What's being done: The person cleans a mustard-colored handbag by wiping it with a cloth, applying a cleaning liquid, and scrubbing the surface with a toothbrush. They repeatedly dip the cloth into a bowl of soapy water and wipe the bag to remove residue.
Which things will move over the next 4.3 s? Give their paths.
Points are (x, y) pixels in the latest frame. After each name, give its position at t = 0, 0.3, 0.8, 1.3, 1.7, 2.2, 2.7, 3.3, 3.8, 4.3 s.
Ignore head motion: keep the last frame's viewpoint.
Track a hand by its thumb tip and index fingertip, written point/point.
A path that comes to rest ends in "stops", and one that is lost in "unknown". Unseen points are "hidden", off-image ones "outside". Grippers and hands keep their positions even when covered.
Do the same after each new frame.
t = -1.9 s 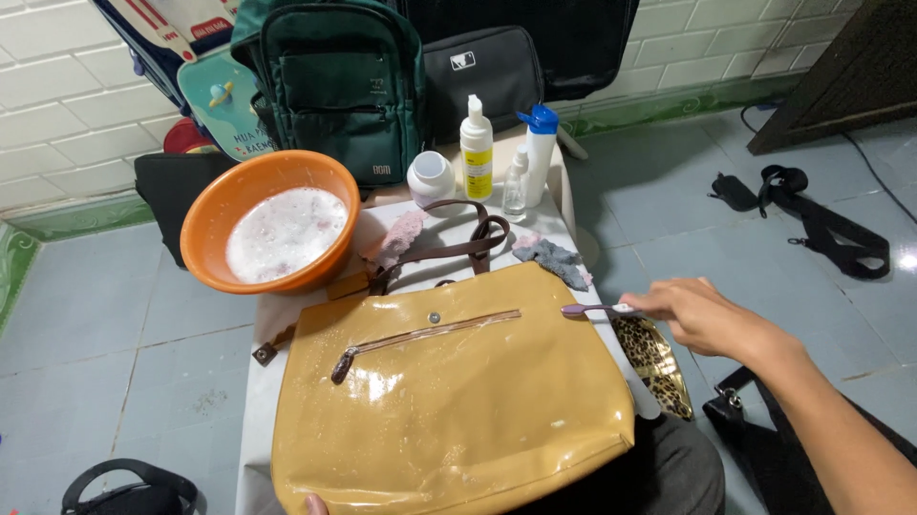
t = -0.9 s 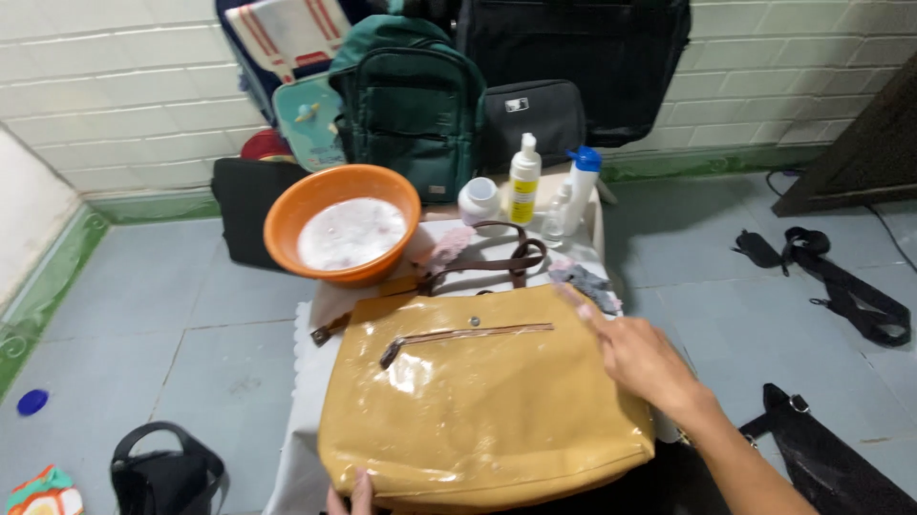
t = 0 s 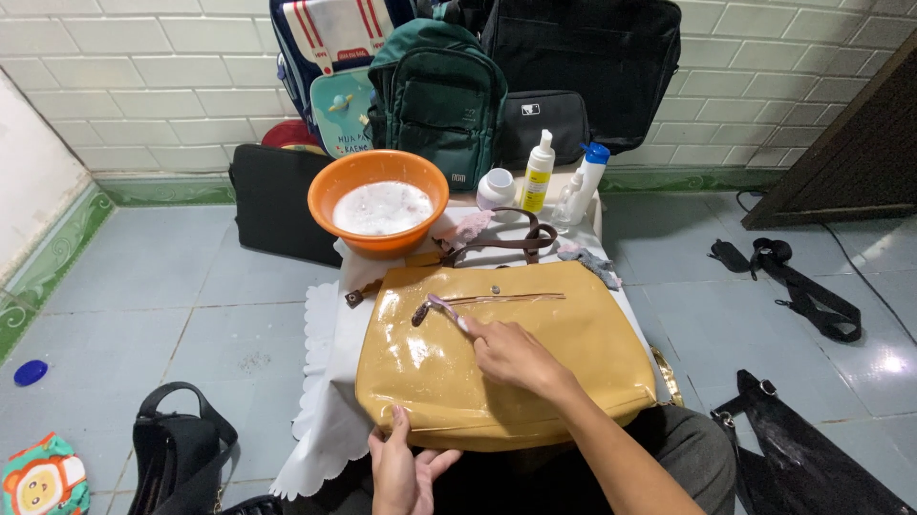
purple and white toothbrush: (458, 320) (498, 306) (469, 327) (424, 315) (417, 328) (531, 353) (497, 422) (569, 394) (551, 459) (562, 453)
mustard handbag: (502, 355) (502, 355) (509, 356) (511, 357) (519, 361) (519, 376) (523, 377) (517, 374) (519, 380) (526, 381)
left hand: (392, 405)/(394, 410) (392, 407)/(394, 416) (395, 405)/(395, 408) (397, 407)/(398, 410) (405, 408)/(408, 415) (399, 429)/(397, 438) (400, 433)/(396, 440) (397, 433)/(394, 439) (395, 435)/(399, 443) (390, 437)/(399, 442)
right hand: (486, 341)/(465, 331) (522, 334)/(488, 308) (493, 348)/(471, 330) (438, 333)/(422, 326) (442, 348)/(397, 313) (552, 378)/(512, 326) (571, 407)/(541, 360) (619, 433)/(588, 381) (608, 481)/(568, 424) (585, 461)/(545, 404)

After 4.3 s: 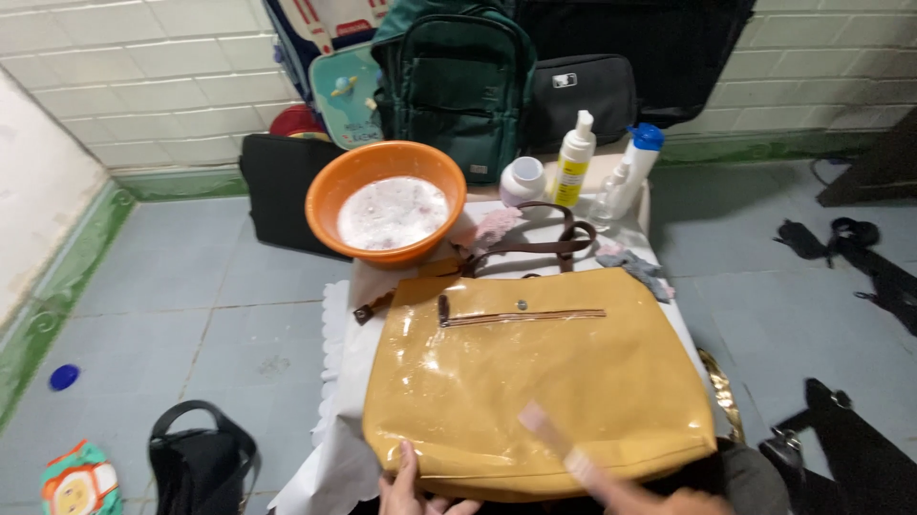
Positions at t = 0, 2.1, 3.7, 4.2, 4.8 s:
purple and white toothbrush: (575, 459) (475, 364) (513, 350) (465, 362) (414, 421)
left hand: (389, 444)/(402, 444) (366, 495)/(387, 473) (402, 467)/(431, 427) (402, 449)/(408, 453) (400, 453)/(410, 458)
right hand: (600, 469)/(556, 406) (506, 423)/(486, 359) (523, 423)/(494, 348) (490, 414)/(459, 366) (464, 424)/(421, 392)

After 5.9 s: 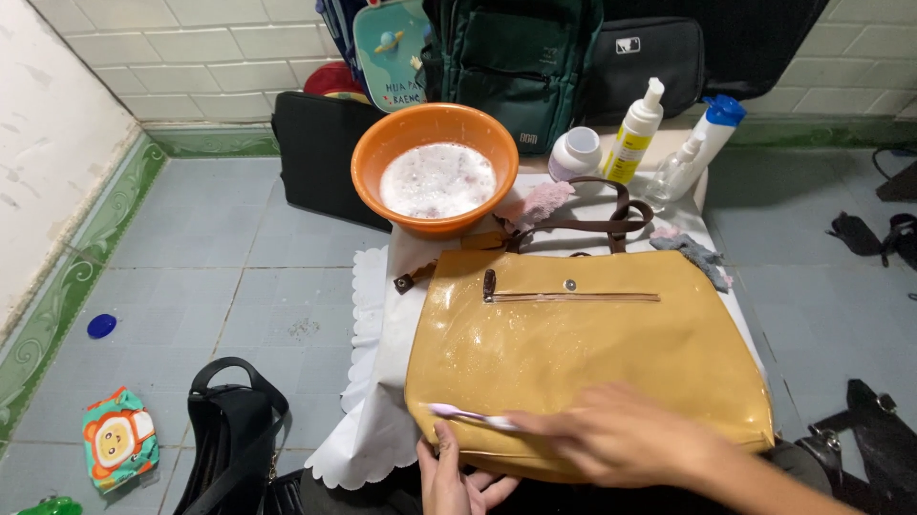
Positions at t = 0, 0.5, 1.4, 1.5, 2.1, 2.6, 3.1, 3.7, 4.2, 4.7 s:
purple and white toothbrush: (491, 421) (480, 427) (527, 408) (533, 435) (580, 477) (619, 513) (603, 502) (567, 389) (558, 395) (688, 271)
mustard handbag: (585, 363) (578, 366) (582, 367) (587, 367) (587, 372) (578, 371) (568, 375) (566, 367) stops
left hand: (437, 422)/(441, 415) (435, 423)/(438, 415) (440, 429)/(444, 424) (439, 429)/(444, 426) (444, 427)/(444, 419) (436, 429)/(431, 424) (439, 428)/(436, 423) (425, 429)/(423, 429) unknown
right hand: (555, 449)/(503, 425) (548, 458)/(498, 422) (585, 455)/(540, 415) (597, 464)/(547, 420) unknown

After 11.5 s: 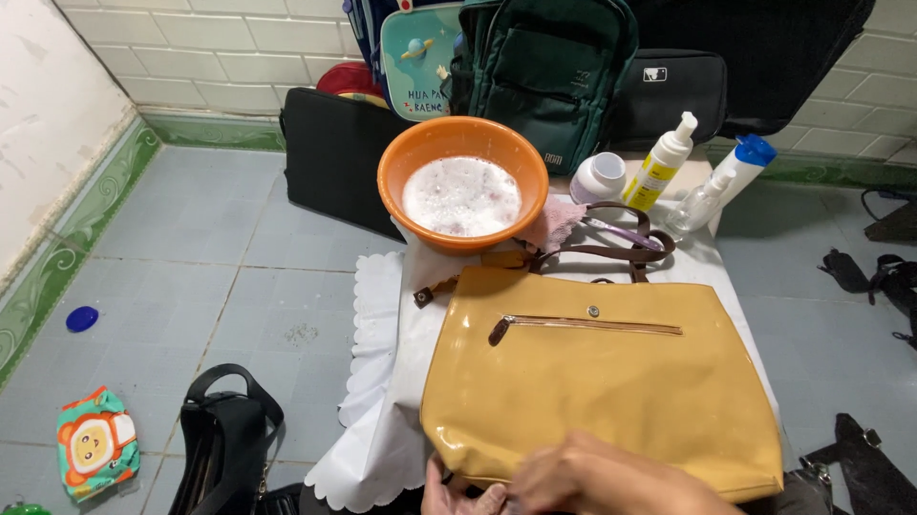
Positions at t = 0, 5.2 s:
gray cloth: (513, 505) (627, 366)
right hand: outside (668, 353)/(621, 357)

